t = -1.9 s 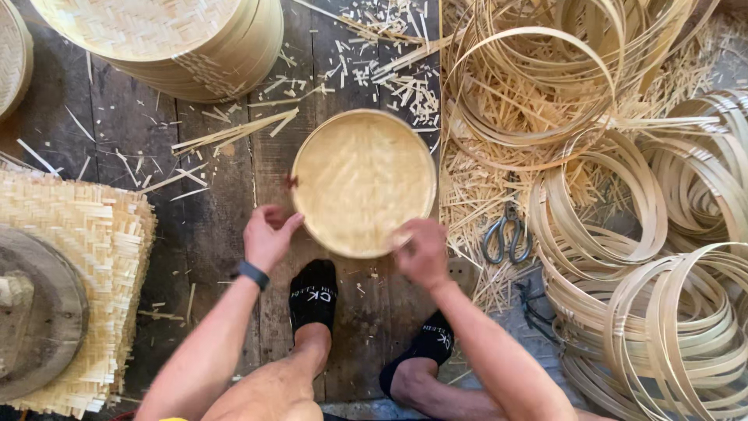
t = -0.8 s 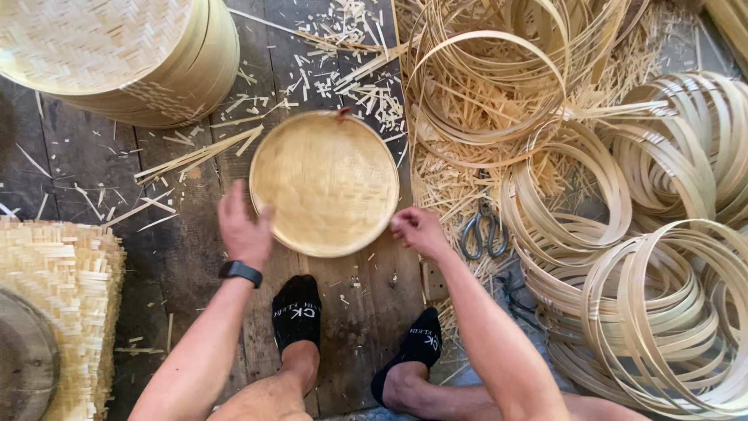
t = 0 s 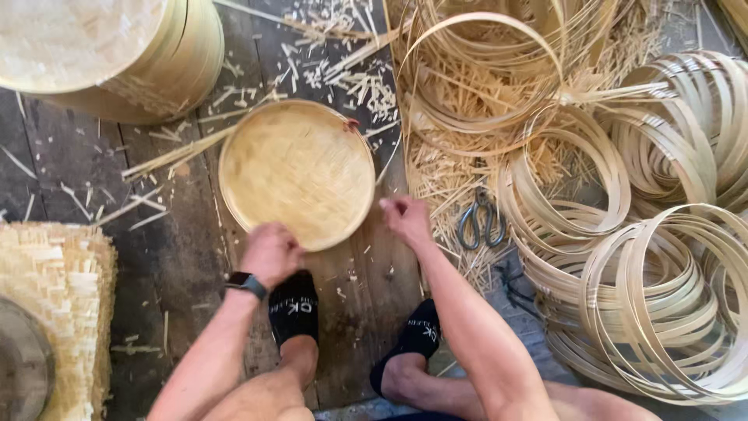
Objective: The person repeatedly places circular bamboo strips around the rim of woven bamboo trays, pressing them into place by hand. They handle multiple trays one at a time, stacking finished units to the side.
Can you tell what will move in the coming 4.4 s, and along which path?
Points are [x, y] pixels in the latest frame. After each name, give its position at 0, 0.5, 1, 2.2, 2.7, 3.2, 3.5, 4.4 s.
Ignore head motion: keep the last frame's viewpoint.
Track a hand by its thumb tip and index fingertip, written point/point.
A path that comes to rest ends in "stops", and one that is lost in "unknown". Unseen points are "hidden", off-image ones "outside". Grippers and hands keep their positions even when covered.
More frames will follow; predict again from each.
round woven bamboo tray: [297, 175] [295, 175] [311, 197] outside outside outside outside hidden
round woven bamboo tray: [70, 35] [70, 35] [70, 35] [70, 35] [70, 35] [70, 35] [70, 35] [155, 84]
left hand: [305, 253]/[297, 253] [317, 245]/[310, 241] [252, 191]/[204, 174] [2, 400]/outside [69, 203]/[81, 195] [130, 148]/[128, 148] [33, 50]/outside [109, 167]/[93, 160]
right hand: [377, 193]/[387, 198] [339, 229]/[341, 219] [354, 182]/[374, 150] [382, 270]/[381, 266] outside [313, 417]/[327, 404] [486, 194]/[490, 185] [584, 120]/[577, 121]

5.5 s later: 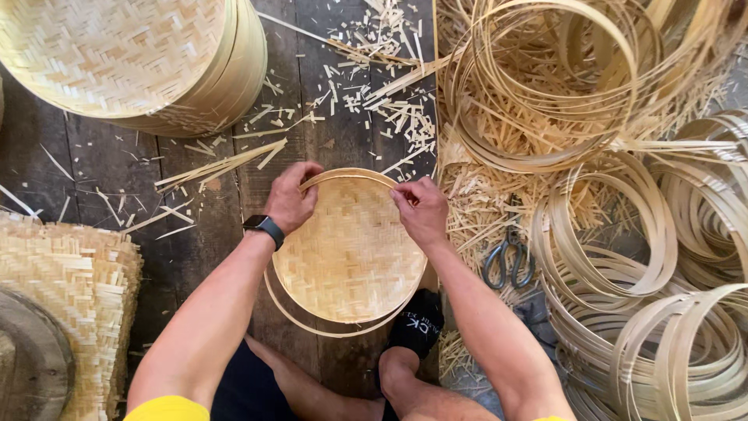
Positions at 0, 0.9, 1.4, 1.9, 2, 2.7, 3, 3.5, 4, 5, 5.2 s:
round woven bamboo tray: [349, 248] [355, 247] [351, 246] [334, 204] [334, 204] [330, 203] [329, 201] [329, 201] [329, 198] stops
circular bamboo strip: [346, 253] [354, 250] [352, 248] [334, 205] [334, 205] [332, 202] [332, 200] [331, 199] [332, 196] stops
left hand: [316, 184]/[321, 168] [339, 175]/[335, 172] [343, 169]/[340, 166] [297, 138]/[291, 132] [298, 139]/[290, 128] [302, 275]/[295, 270] [304, 278]/[296, 274] [305, 277]/[299, 272] [324, 280]/[314, 276] [315, 274]/[308, 271] [318, 273]/[309, 267]
right hand: [388, 185]/[394, 185] [373, 176]/[377, 153] [354, 178]/[353, 151] [351, 282]/[355, 276] [355, 279]/[360, 275] [382, 275]/[370, 271] [375, 272]/[373, 269] [369, 274]/[373, 264] [369, 273]/[362, 270] [357, 271]/[359, 266] [357, 268]/[364, 259]

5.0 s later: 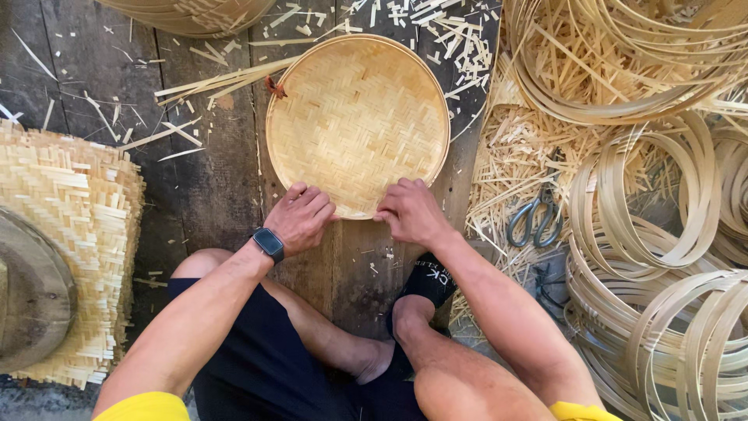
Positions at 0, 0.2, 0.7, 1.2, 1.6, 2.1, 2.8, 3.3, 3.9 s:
round woven bamboo tray: [356, 126] [356, 126] [356, 127] [355, 127] [356, 125] [366, 141] [374, 147] [374, 147] [368, 147]
circular bamboo strip: [356, 126] [356, 126] [356, 127] [355, 127] [356, 125] [366, 141] [374, 147] [374, 147] [368, 147]
left hand: [333, 216]/[326, 212] [336, 215]/[327, 208] [337, 220]/[328, 213] [337, 218]/[331, 209] [337, 217]/[328, 211] [345, 229]/[325, 217] [361, 232]/[341, 220] [360, 229]/[343, 212] [359, 228]/[339, 213]
right hand: [378, 217]/[381, 212] [378, 214]/[386, 205] [377, 220]/[364, 208] [370, 221]/[370, 215] [368, 219]/[373, 208] [389, 221]/[394, 206] [321, 90]/[338, 56] [312, 79]/[335, 43] [350, 58]/[377, 43]

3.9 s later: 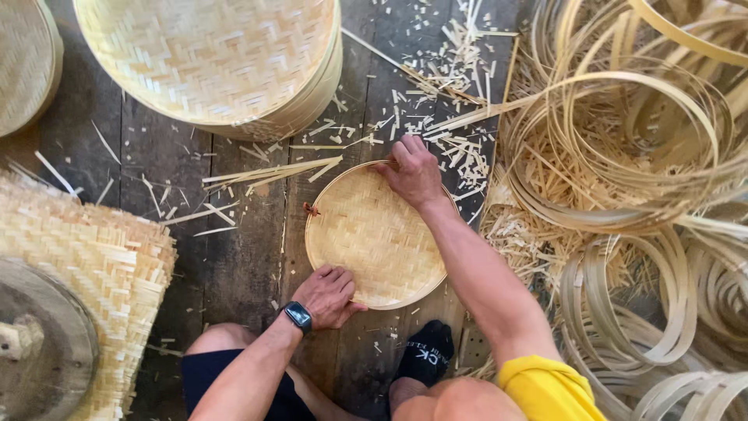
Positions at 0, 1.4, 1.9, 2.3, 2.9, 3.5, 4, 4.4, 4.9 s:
round woven bamboo tray: [379, 235] [371, 212] [374, 205] [374, 203] [374, 203] [381, 199] [375, 205] [375, 204] [392, 214]
circular bamboo strip: [379, 235] [371, 212] [374, 205] [374, 203] [374, 203] [381, 199] [375, 205] [375, 204] [392, 214]
left hand: [364, 306]/[347, 289] [370, 300]/[353, 289] [357, 288]/[352, 283] [354, 283]/[350, 281] [354, 284]/[350, 274] [330, 246]/[322, 248] [341, 264]/[335, 264] [342, 263]/[337, 266] [383, 295]/[383, 284]
right hand: [370, 164]/[394, 157] [395, 291]/[393, 285] [388, 291]/[380, 286] [385, 288]/[378, 283] [381, 290]/[393, 276] [370, 283]/[387, 273] [391, 295]/[404, 279] [384, 291]/[396, 275] [405, 291]/[417, 280]

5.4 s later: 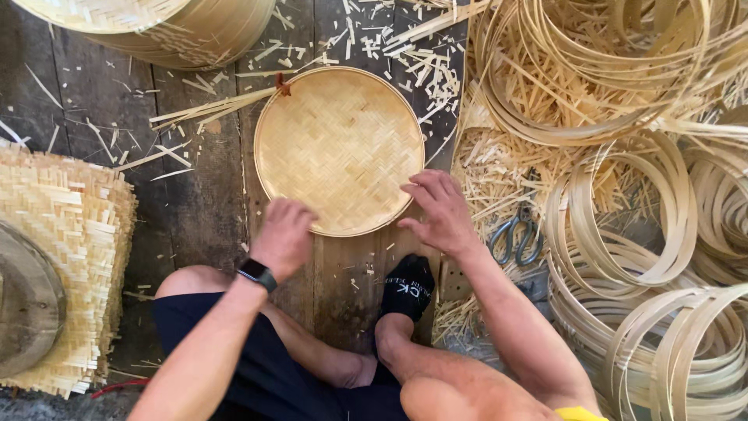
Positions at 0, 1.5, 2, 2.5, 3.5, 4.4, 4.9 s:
round woven bamboo tray: [339, 151] [347, 144] [346, 189] [349, 192] outside hidden hidden
round woven bamboo tray: [103, 11] [103, 11] [103, 11] [103, 11] [103, 11] outside [339, 183]
circular bamboo strip: [339, 151] [347, 144] [346, 189] [349, 192] outside hidden hidden
left hand: [302, 232]/[315, 219] [338, 223]/[317, 200] [287, 179]/[269, 184] [286, 178]/[280, 178] outside outside [275, 193]/[240, 163]
right hand: [398, 224]/[402, 188] [404, 189]/[413, 175] [414, 161]/[429, 171] [378, 159]/[397, 113] [416, 152]/[420, 158] [637, 120]/[662, 137] [657, 141]/[671, 142]

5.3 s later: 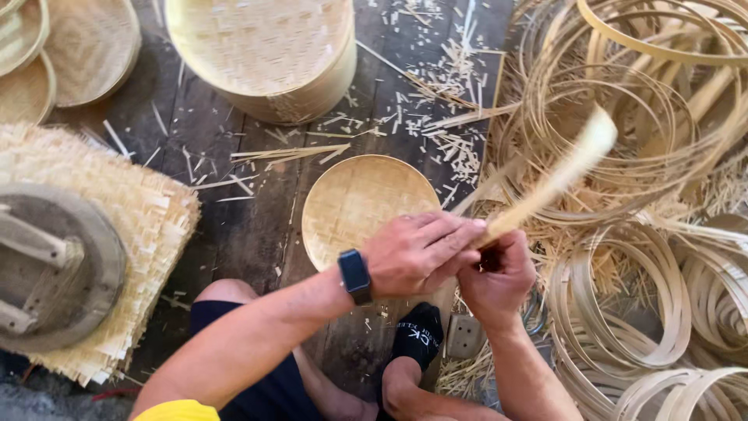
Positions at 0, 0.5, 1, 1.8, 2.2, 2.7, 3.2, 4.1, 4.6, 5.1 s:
circular bamboo strip: [532, 181] [458, 174] [481, 149] [418, 271] [403, 240] [367, 238] [369, 242] [374, 246] [375, 215] [370, 215]
left hand: [472, 263]/[481, 223] [463, 279]/[480, 267] [465, 293]/[493, 269] [418, 140]/[417, 213] [409, 151]/[396, 175] [377, 170]/[382, 160] [374, 172]/[373, 168] [373, 175]/[374, 175] [333, 292]/[340, 254] [335, 276]/[331, 266]
right hand: [451, 250]/[478, 240] [479, 285]/[502, 271] [503, 263]/[509, 264] [407, 200]/[421, 195] [437, 164]/[443, 160] [431, 197]/[437, 201] [432, 203]/[442, 200] [396, 169]/[395, 154] [388, 293]/[393, 285] [386, 288]/[386, 283]

